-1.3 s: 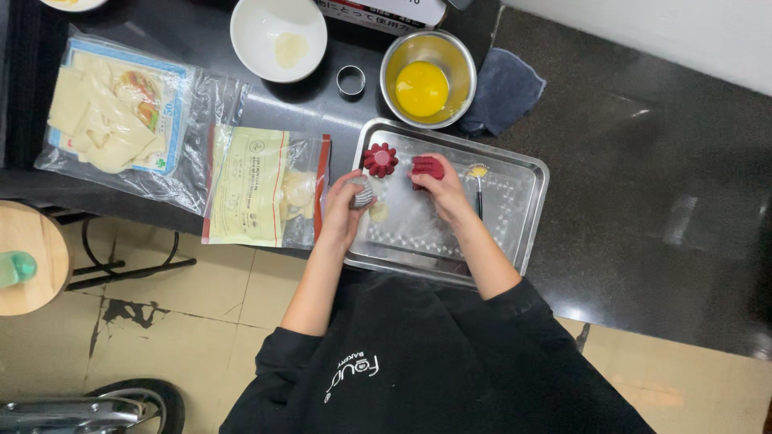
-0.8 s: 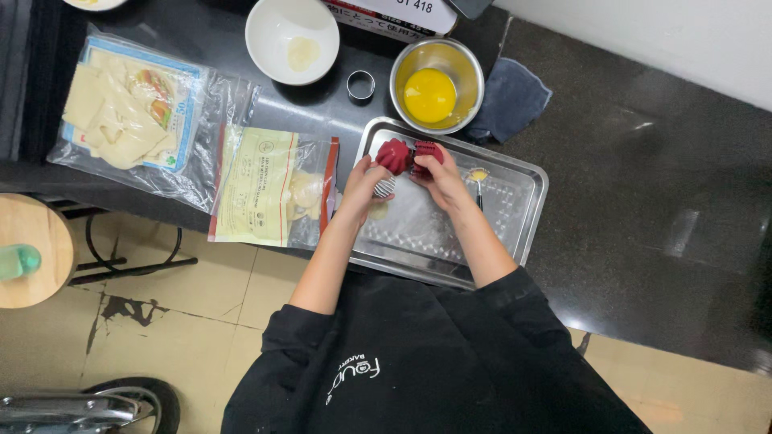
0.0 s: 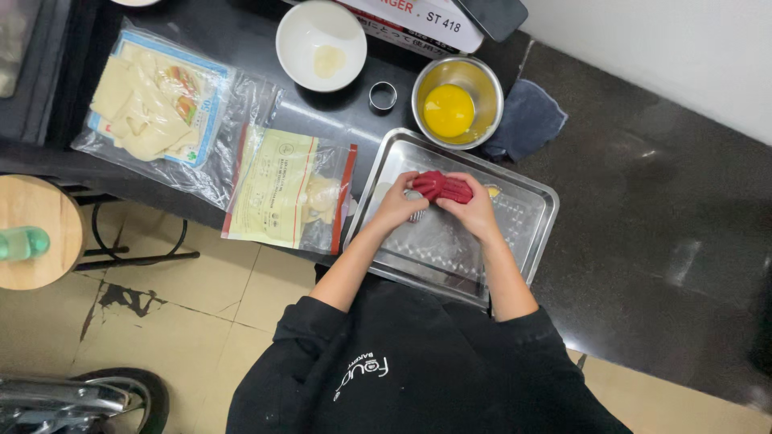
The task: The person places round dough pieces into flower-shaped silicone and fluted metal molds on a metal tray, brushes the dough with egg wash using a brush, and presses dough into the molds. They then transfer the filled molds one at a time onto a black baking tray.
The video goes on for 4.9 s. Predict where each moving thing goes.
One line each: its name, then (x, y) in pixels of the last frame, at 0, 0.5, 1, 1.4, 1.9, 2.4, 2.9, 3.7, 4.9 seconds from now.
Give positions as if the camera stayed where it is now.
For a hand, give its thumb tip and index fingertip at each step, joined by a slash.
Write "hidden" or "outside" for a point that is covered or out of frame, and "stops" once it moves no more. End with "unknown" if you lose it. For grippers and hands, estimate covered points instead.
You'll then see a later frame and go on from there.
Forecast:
red flower-shaped silicone mold: (428, 184) (422, 197) stops
red flower-shaped silicone mold: (456, 190) (460, 208) (463, 221) hidden hidden hidden hidden hidden hidden
black baking tray: hidden hidden hidden hidden hidden hidden hidden outside (182, 371)
left hand: (428, 203)/(418, 174) (433, 221)/(418, 186) (458, 252)/(457, 224) (442, 233)/(437, 205) (271, 272)/(270, 274) (147, 337)/(140, 329) outside outside (26, 266)/(42, 270)
right hand: (439, 204)/(447, 179) (450, 214)/(468, 194) (464, 228)/(482, 191) (440, 176)/(440, 154) (273, 262)/(254, 256) (127, 297)/(104, 299) (8, 282)/outside outside outside

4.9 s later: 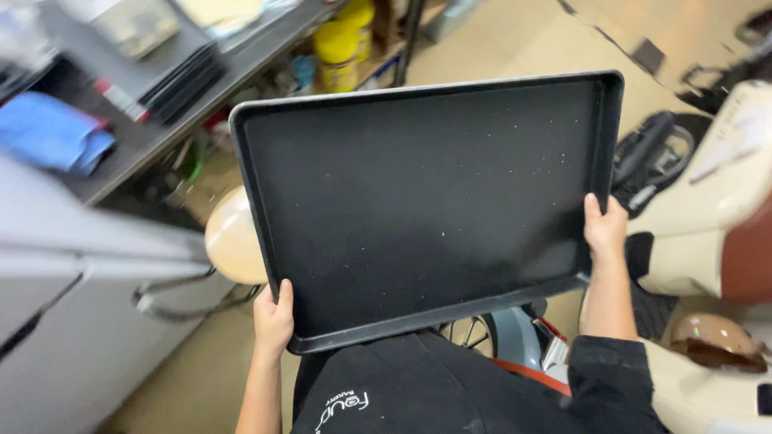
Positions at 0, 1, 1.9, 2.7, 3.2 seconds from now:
small fluted metal mold: hidden outside (348, 55) outside outside
black baking tray: (428, 207) (575, 40) outside outside outside
left hand: (287, 281)/(296, 288) (456, 43)/(449, 26) (356, 67)/(326, 58) outside (350, 62)/(320, 60)
right hand: (589, 192)/(589, 193) (696, 48)/(707, 54) outside outside outside

